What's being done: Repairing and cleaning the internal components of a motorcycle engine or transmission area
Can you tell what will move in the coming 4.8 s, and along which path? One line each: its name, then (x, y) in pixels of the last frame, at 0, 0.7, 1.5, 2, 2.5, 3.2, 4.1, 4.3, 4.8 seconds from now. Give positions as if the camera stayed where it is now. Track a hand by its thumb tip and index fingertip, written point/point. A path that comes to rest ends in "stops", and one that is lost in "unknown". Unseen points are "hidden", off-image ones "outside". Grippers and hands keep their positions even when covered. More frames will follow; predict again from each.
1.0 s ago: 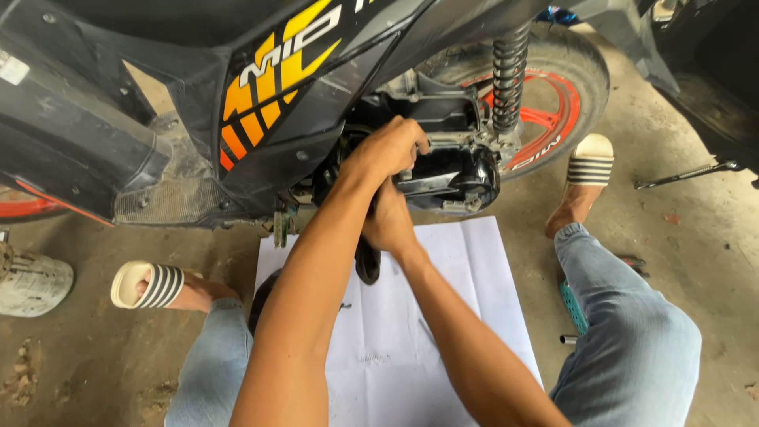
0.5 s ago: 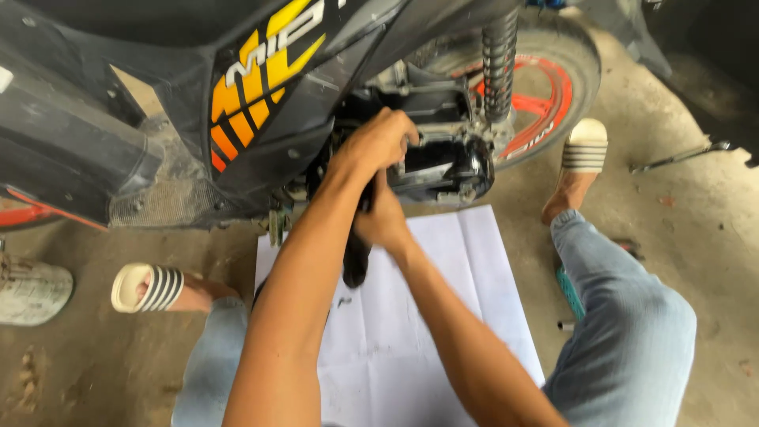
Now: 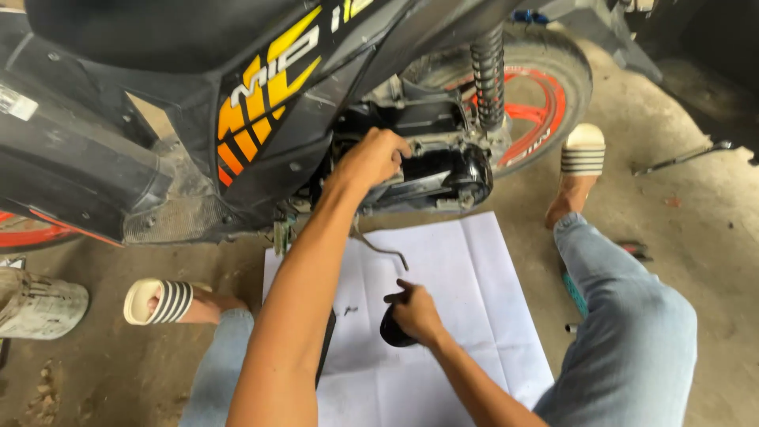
black cloth rag: (397, 327) (427, 236) (398, 197) (481, 302) (734, 251) (646, 311) stops
metal socket wrench: (572, 329) (572, 329) (572, 329) hidden hidden (576, 313) (685, 295) (734, 309) (616, 304)
left hand: (396, 168)/(409, 157) (357, 171)/(370, 158) (335, 257)/(327, 244) (448, 342)/(442, 296) (375, 309)/(372, 316) (354, 309)/(350, 307) (318, 304)/(317, 303) (323, 296)/(321, 293) (323, 299)/(321, 297)
right hand: (398, 306)/(397, 284) (379, 205)/(386, 195) (399, 203)/(396, 182) (527, 275)/(519, 267) (755, 325)/(743, 345) (591, 327)/(601, 333) (703, 281)/(686, 289) outside/(750, 295) (608, 311)/(611, 303)

